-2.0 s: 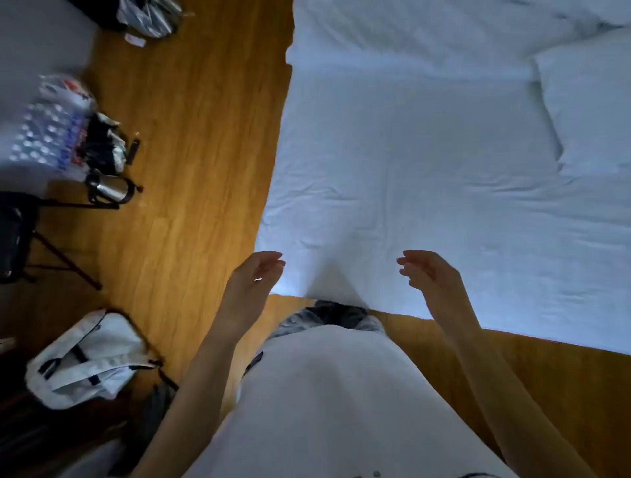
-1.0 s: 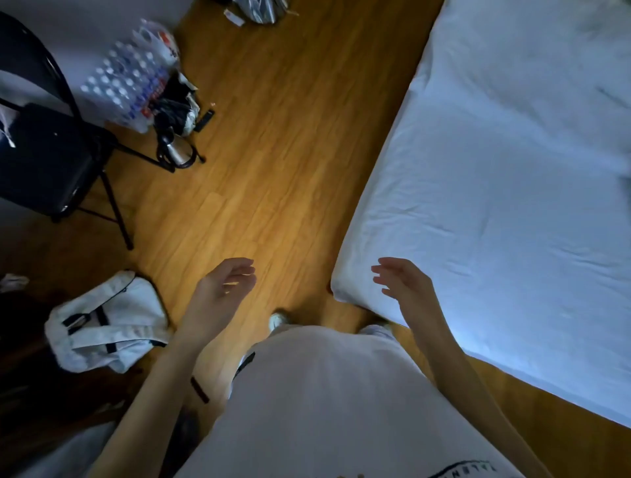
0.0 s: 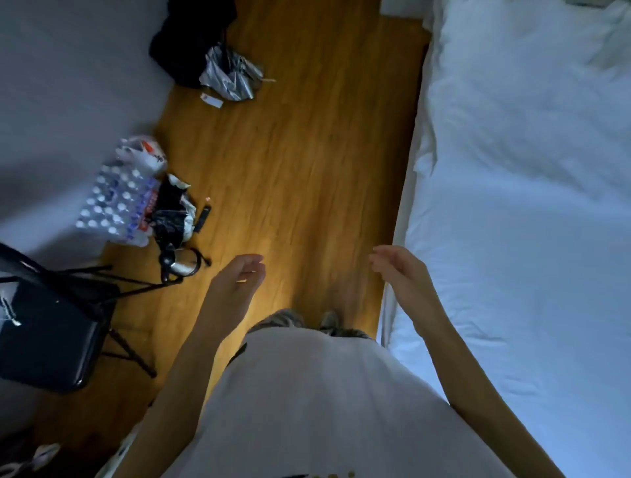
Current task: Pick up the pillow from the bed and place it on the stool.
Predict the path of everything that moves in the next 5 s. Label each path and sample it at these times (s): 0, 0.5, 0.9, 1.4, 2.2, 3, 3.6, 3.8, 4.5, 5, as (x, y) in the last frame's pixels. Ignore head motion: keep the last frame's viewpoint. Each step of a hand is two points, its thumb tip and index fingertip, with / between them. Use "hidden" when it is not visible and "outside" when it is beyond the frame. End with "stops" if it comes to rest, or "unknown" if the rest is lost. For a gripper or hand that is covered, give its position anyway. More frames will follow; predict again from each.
left hand: (263, 267)/(266, 259) (291, 122)/(295, 118) outside outside outside outside outside outside outside outside
right hand: (374, 259)/(370, 249) (376, 134)/(373, 133) outside outside outside outside outside outside outside outside

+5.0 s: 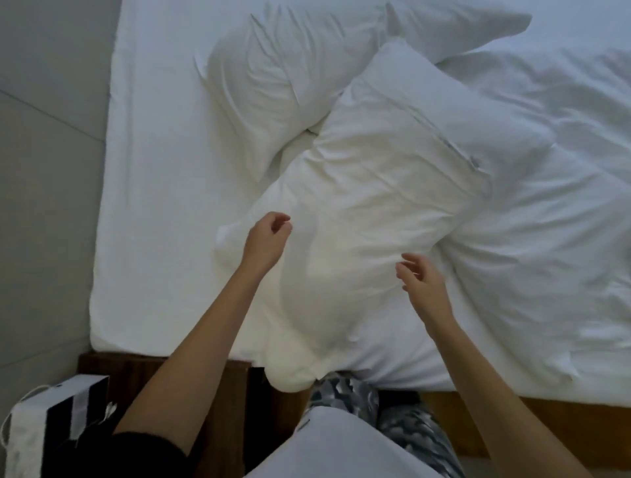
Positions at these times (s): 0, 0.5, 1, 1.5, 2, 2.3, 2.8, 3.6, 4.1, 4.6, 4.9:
white pillow: (380, 192) (385, 189) (405, 206) (598, 423) outside outside outside outside outside outside outside
left hand: (288, 225)/(289, 220) (309, 188)/(293, 180) (332, 206)/(319, 193) (532, 403)/(489, 356) outside outside outside outside outside outside outside
right hand: (397, 264)/(400, 253) (388, 229)/(412, 240) (454, 230)/(466, 229) outside outside outside outside outside outside outside outside

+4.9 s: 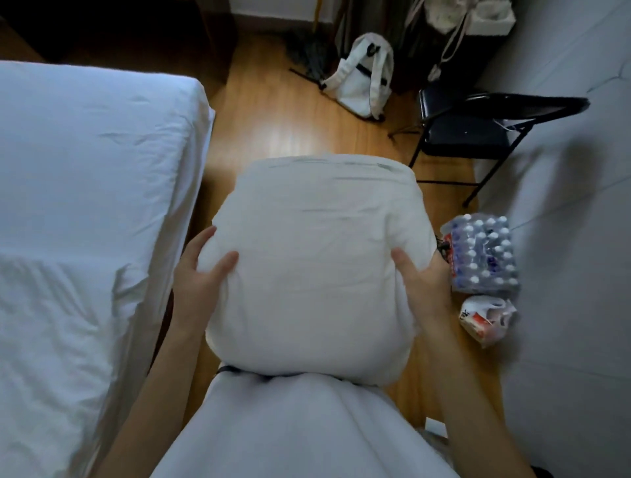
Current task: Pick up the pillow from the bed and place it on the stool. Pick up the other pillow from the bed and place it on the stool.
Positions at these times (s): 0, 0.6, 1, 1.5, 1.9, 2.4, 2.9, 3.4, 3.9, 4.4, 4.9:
white pillow: (315, 268) (294, 86) (256, 33) outside outside outside outside outside outside stops
left hand: (235, 250)/(216, 222) (213, 17)/(201, 6) outside outside outside outside outside outside outside outside outside
right hand: (396, 246)/(411, 235) (342, 10)/(353, 10) outside outside outside outside outside outside outside outside outside

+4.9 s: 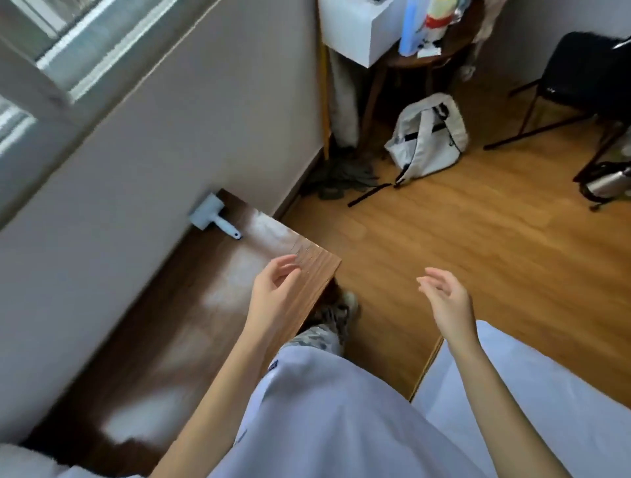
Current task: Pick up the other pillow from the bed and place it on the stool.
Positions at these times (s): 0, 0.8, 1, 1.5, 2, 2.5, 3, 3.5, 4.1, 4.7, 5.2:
left hand: (299, 270)/(301, 256) (608, 101)/(615, 99) outside outside outside outside unknown
right hand: (420, 279)/(420, 270) outside outside outside outside outside unknown

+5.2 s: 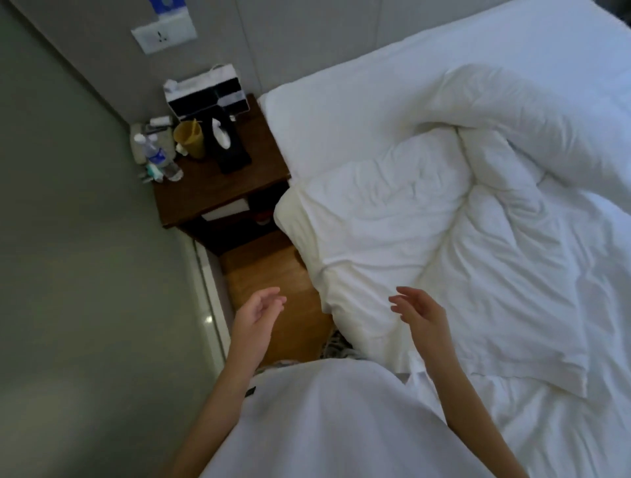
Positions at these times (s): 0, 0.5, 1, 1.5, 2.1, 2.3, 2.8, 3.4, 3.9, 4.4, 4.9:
white pillow: (537, 128) (537, 128) (537, 128) (537, 128) (511, 111) (505, 122) (441, 124) (402, 190) (410, 187) (419, 193) (401, 414)
left hand: (278, 299)/(282, 289) (327, 175)/(333, 168) (369, 82)/(378, 77) (432, 109)/(435, 91) (441, 99)/(440, 93) (440, 107)/(438, 99) (384, 132)/(387, 120) (377, 156)/(375, 148) (391, 150)/(388, 149) (394, 145)/(402, 135) (408, 364)/(444, 349)
right hand: (397, 299)/(393, 289) (424, 231)/(425, 226) (415, 129)/(419, 120) (443, 112)/(455, 114) (467, 96)/(476, 118) (475, 88)/(482, 122) (418, 114)/(423, 123) (399, 192)/(416, 207) (398, 179)/(428, 199) (397, 184)/(428, 200) outside

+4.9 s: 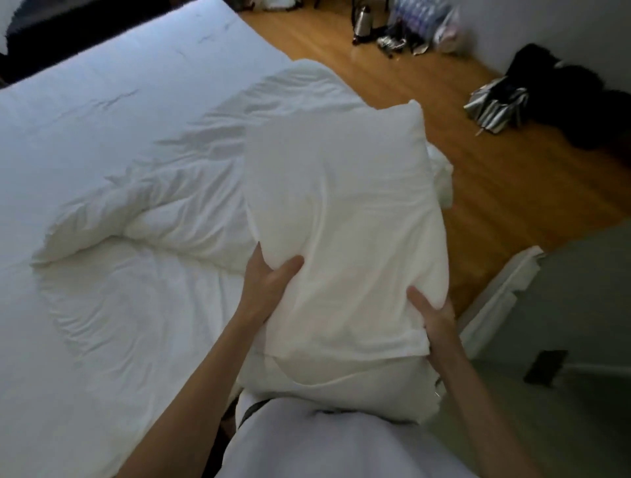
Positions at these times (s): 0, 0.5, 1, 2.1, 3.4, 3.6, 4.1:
white pillow: (345, 261) (499, 216) (588, 141) outside outside outside outside
left hand: (302, 258)/(283, 234) (508, 181)/(490, 163) (601, 88)/(585, 74) outside outside outside outside
right hand: (400, 286)/(423, 272) (592, 229)/(603, 237) outside outside outside outside outside

